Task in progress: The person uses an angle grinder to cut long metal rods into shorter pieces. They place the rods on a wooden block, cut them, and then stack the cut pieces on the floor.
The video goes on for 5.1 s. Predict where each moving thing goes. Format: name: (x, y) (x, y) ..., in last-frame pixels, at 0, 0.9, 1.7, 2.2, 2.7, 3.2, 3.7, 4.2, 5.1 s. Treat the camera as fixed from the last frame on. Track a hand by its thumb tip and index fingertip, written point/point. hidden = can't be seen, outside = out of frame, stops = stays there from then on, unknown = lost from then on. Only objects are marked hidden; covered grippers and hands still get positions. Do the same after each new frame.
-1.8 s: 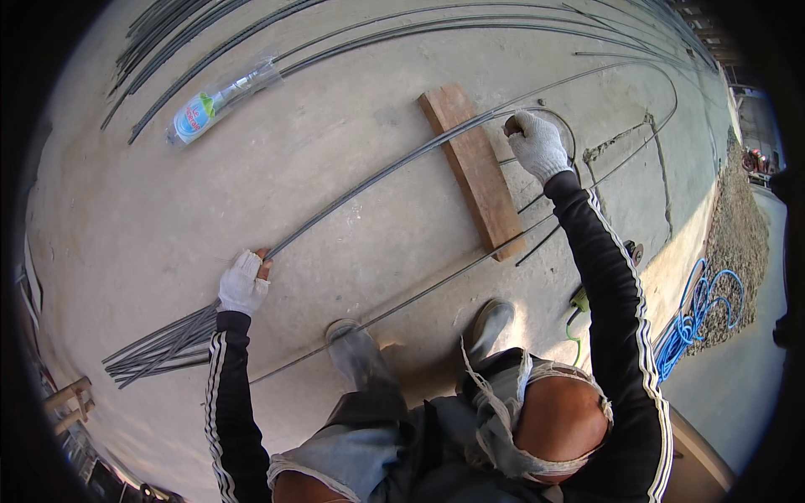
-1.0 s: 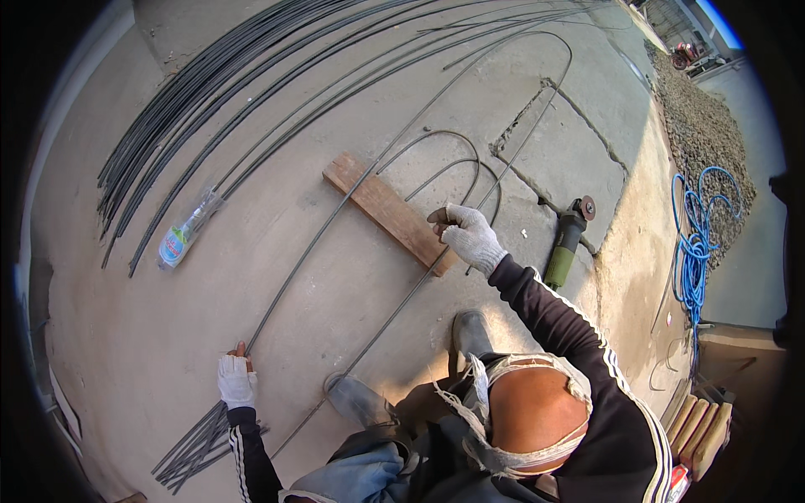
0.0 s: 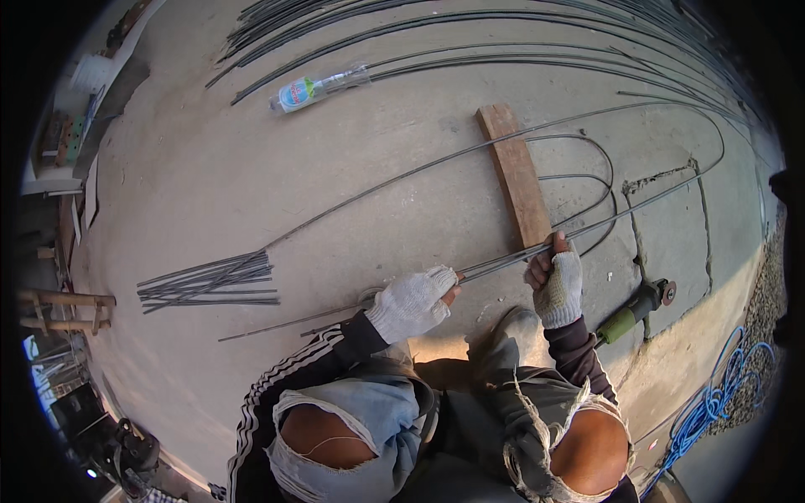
long straight metal rod: (516, 258) (513, 244) (496, 253) (490, 261) (484, 262) (483, 259) (482, 260) (480, 261) (477, 264)
bunch of short cut metal rods: (208, 282) (200, 290) (206, 281) (209, 284) (208, 286) (206, 288) (206, 288) (210, 287) (214, 298)
left hand: (454, 292)/(455, 281) (253, 302)/(251, 295) (230, 246)/(234, 244) (240, 286)/(237, 280) (255, 314)/(253, 308) (251, 304)/(247, 292) (245, 295)/(237, 283) (242, 274)/(242, 267) (253, 324)/(253, 311)
right hand: (563, 232)/(550, 245) (576, 205)/(560, 213) (560, 205)/(550, 220) (556, 207)/(544, 222) (550, 205)/(538, 220) (547, 207)/(538, 224) (542, 207)/(534, 225) (539, 210)/(531, 225) (529, 207)/(523, 228)

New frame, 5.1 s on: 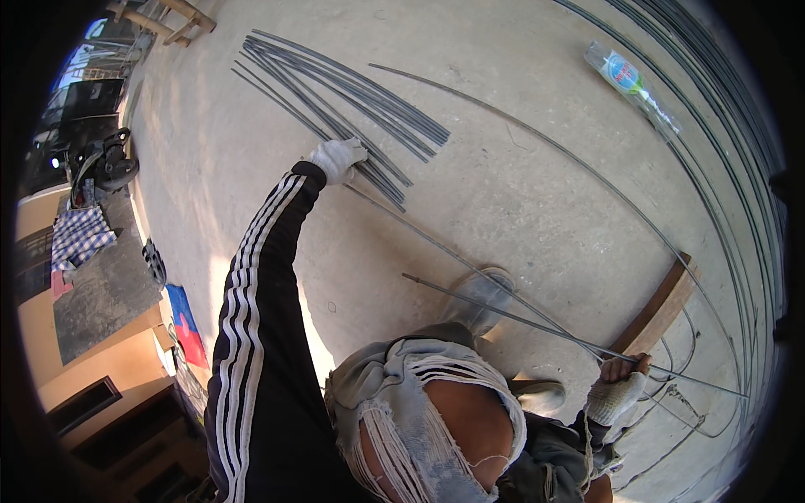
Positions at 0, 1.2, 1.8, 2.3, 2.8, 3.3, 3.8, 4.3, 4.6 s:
left hand: (350, 169)/(361, 158) (364, 161)/(378, 148) (377, 147)/(389, 125) (375, 148)/(388, 130) (378, 144)/(393, 115) (380, 136)/(391, 114) (375, 136)/(387, 120) (362, 147)/(376, 134) (345, 145)/(358, 134)

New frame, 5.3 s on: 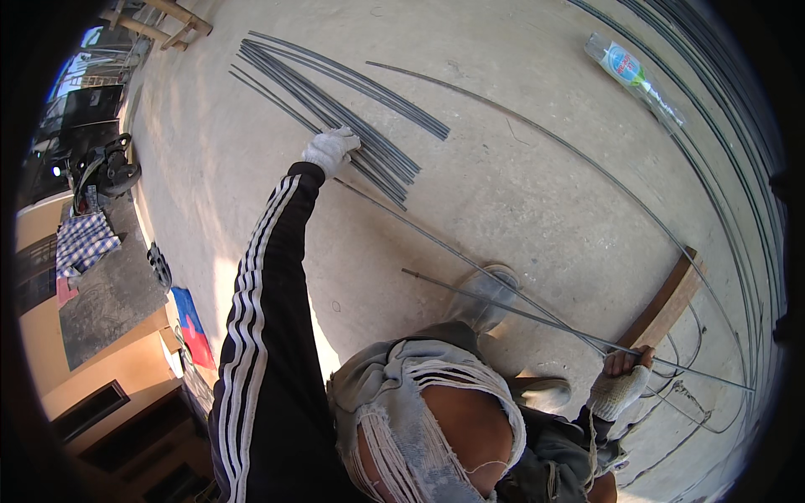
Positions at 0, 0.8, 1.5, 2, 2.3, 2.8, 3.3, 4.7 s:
long straight metal rod: (591, 338) (591, 338) (591, 338) (592, 337) (590, 338) (591, 340) (590, 341) (611, 346)
left hand: (344, 155)/(355, 144) (347, 158)/(361, 142) (355, 151)/(367, 134) (364, 145)/(375, 131) (364, 146)/(374, 133) (390, 141)/(405, 113) (392, 134)/(401, 111) (397, 116)/(418, 94)

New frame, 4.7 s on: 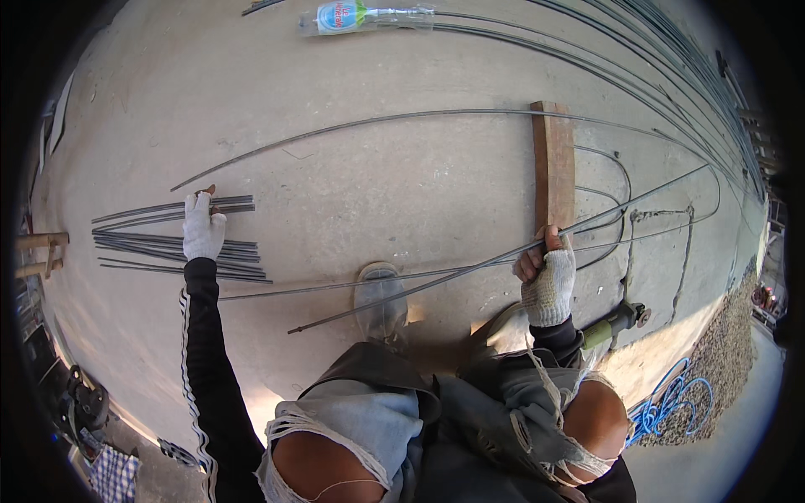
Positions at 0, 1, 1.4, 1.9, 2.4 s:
long straight metal rod: (518, 250) (531, 245) (550, 238) (570, 234) (653, 212)
left hand: (213, 216)/(215, 187) (479, 277)/(474, 259) (470, 265)/(469, 247) (481, 254)/(499, 236) (452, 256)/(458, 239)
right hand: (556, 227)/(545, 238) (554, 236)/(544, 247) (592, 252)/(599, 247) (586, 248)/(589, 229) (684, 252)/(690, 240)

